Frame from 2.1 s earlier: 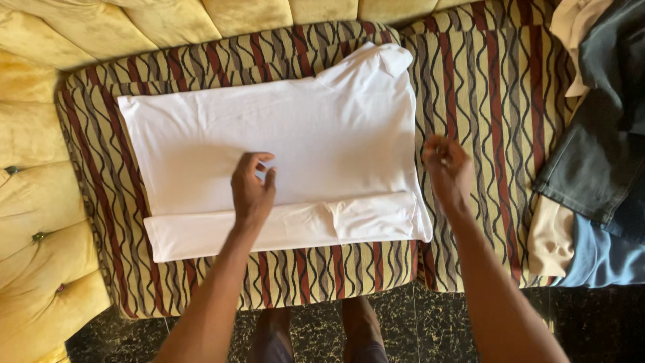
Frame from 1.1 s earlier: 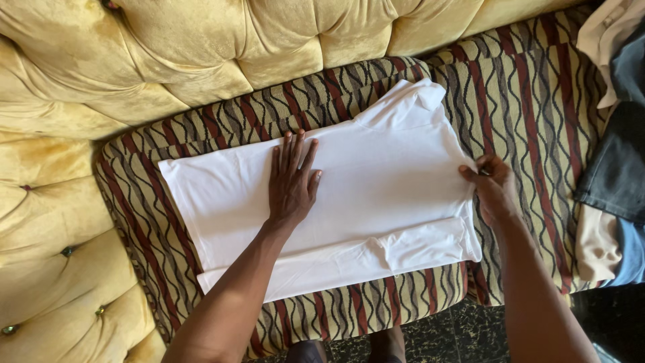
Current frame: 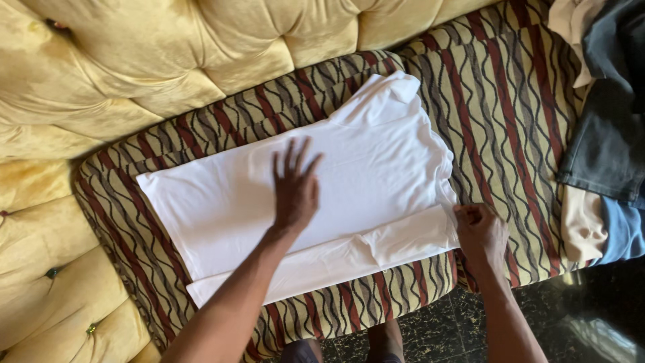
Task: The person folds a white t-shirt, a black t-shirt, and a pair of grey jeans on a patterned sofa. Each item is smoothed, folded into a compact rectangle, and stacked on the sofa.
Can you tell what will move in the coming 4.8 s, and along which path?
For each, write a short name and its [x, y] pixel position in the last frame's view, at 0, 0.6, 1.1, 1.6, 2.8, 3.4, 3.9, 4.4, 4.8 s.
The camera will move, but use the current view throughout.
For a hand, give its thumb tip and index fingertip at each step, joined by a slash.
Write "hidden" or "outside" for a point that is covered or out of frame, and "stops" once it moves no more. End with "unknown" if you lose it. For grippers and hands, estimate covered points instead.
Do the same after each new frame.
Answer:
white t-shirt with small red logo: [324, 197] [319, 178] [337, 172] [328, 188] [309, 203] [305, 219] [311, 225] [318, 225] [321, 225]
left hand: [314, 176]/[320, 153] [433, 142]/[438, 130] [441, 132]/[442, 131] [421, 156]/[432, 146] [164, 182]/[158, 162] [162, 211]/[163, 206] [179, 246]/[176, 243] [183, 250]/[168, 249] [192, 259]/[181, 248]
right hand: [459, 210]/[465, 219] [463, 216]/[459, 215] [469, 214]/[470, 219] [475, 212]/[477, 215] [394, 111]/[382, 82] [425, 118]/[421, 123] [433, 167]/[430, 169] [447, 174]/[439, 176] [446, 198]/[442, 187]

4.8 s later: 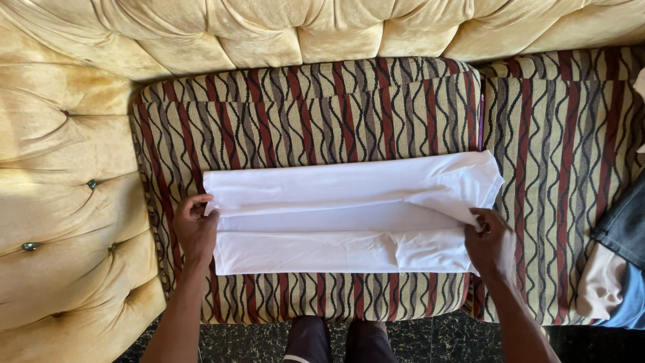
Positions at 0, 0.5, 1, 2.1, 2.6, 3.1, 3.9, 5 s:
white t-shirt with small red logo: [351, 216] [350, 217] [351, 217] [349, 217] [350, 219] [350, 219] [341, 220] [288, 220]
left hand: [218, 213]/[211, 199] [255, 179]/[248, 161] [283, 189]/[274, 158] [219, 172]/[200, 165] [211, 185]/[206, 193] [207, 172]/[205, 180] [215, 177]/[207, 174] [166, 187]/[154, 180]
right hand: [474, 225]/[473, 214] [495, 169]/[503, 170] [487, 173]/[495, 173] [479, 152]/[487, 157] [355, 208]/[349, 203] [269, 258]/[259, 256] [216, 273]/[212, 267] [214, 269]/[197, 265]

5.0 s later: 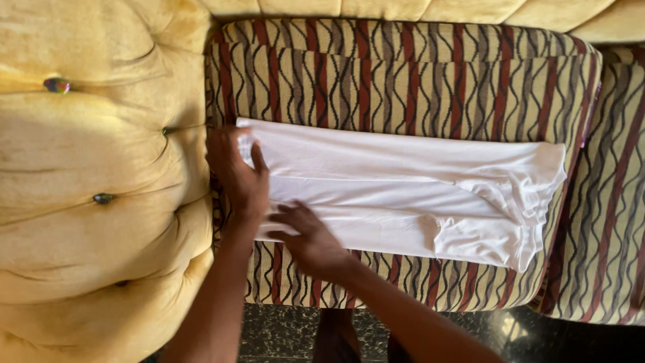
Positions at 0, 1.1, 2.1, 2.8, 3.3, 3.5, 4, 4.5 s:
white t-shirt with small red logo: [395, 194] [403, 193] [406, 194] [411, 194] [405, 194] [409, 195] [418, 194] [403, 192]
left hand: [257, 144]/[248, 134] [481, 186]/[481, 182] [486, 167]/[477, 165] [473, 157]/[465, 165] [477, 163]/[472, 160] [476, 165]/[471, 160] [373, 198]/[368, 195] [250, 239]/[237, 236]
right hand: [291, 242]/[273, 237] [546, 214]/[538, 205] [518, 203]/[522, 185] [560, 165]/[550, 145] [550, 169]/[556, 161] [557, 163]/[559, 161] [502, 210]/[498, 197] [376, 258]/[372, 250]

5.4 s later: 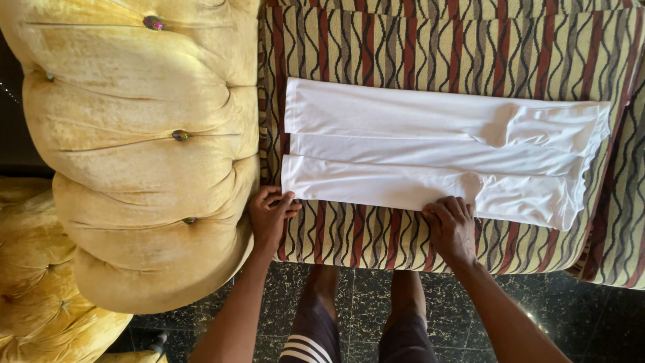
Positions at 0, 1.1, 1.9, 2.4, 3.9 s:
white t-shirt with small red logo: [438, 153] [440, 154] [449, 154] [486, 158] [489, 155]
left hand: [291, 193]/[286, 191] [304, 168]/[293, 178] [311, 114]/[299, 118] [405, 117]/[397, 87] [387, 85]/[378, 76]
right hand: [428, 211]/[430, 210] [306, 224]/[314, 178] [321, 211]/[314, 176] [400, 203]/[392, 190] [383, 215]/[407, 195]

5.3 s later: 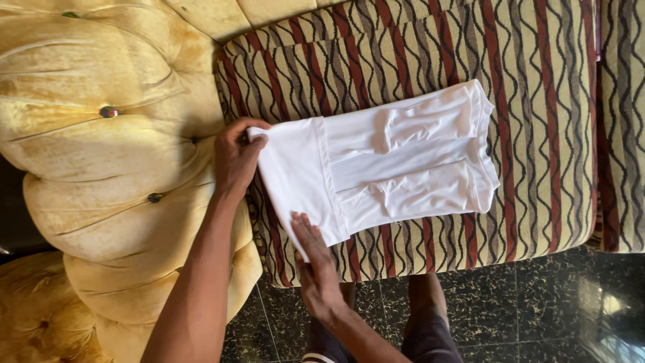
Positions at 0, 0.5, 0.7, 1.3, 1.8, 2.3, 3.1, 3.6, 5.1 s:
white t-shirt with small red logo: [375, 166] [434, 161] [438, 159] [439, 159] [531, 101] [513, 105] [506, 110] [504, 118] [490, 123]
left hand: [267, 138]/[271, 129] [440, 97]/[444, 87] [472, 94]/[469, 82] [463, 96]/[469, 87] [513, 36]/[515, 27] [443, 146]/[448, 150] [497, 83]/[504, 46] [573, 71]/[587, 59] [425, 141]/[414, 158]
right hand: [303, 250]/[291, 220] [478, 208]/[466, 195] [501, 199]/[491, 191] [481, 190]/[492, 195] [574, 139]/[585, 140] [566, 158]/[563, 158] [534, 80]/[545, 54] [561, 154]/[564, 161] [546, 158]/[542, 171]

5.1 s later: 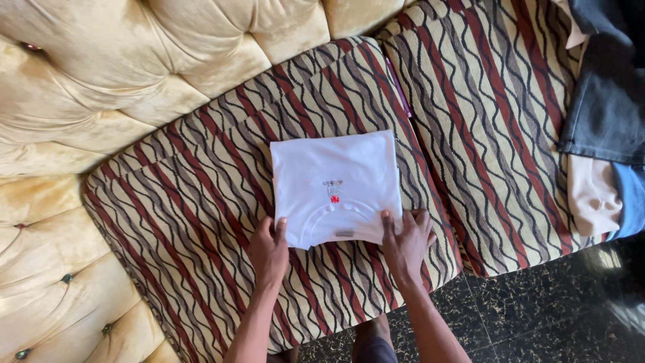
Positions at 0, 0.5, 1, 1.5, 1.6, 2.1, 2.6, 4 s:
white t-shirt with small red logo: [336, 189] [334, 188] [332, 195] [365, 285] [378, 315] outside outside outside
left hand: [282, 219]/[280, 235] [304, 224]/[288, 240] [289, 233]/[299, 238] [286, 283]/[299, 270] [292, 312]/[307, 292] outside outside outside
right hand: [383, 214]/[393, 221] [372, 221]/[390, 226] [386, 225]/[377, 229] [448, 291]/[427, 280] [470, 324]/[445, 309] outside outside outside

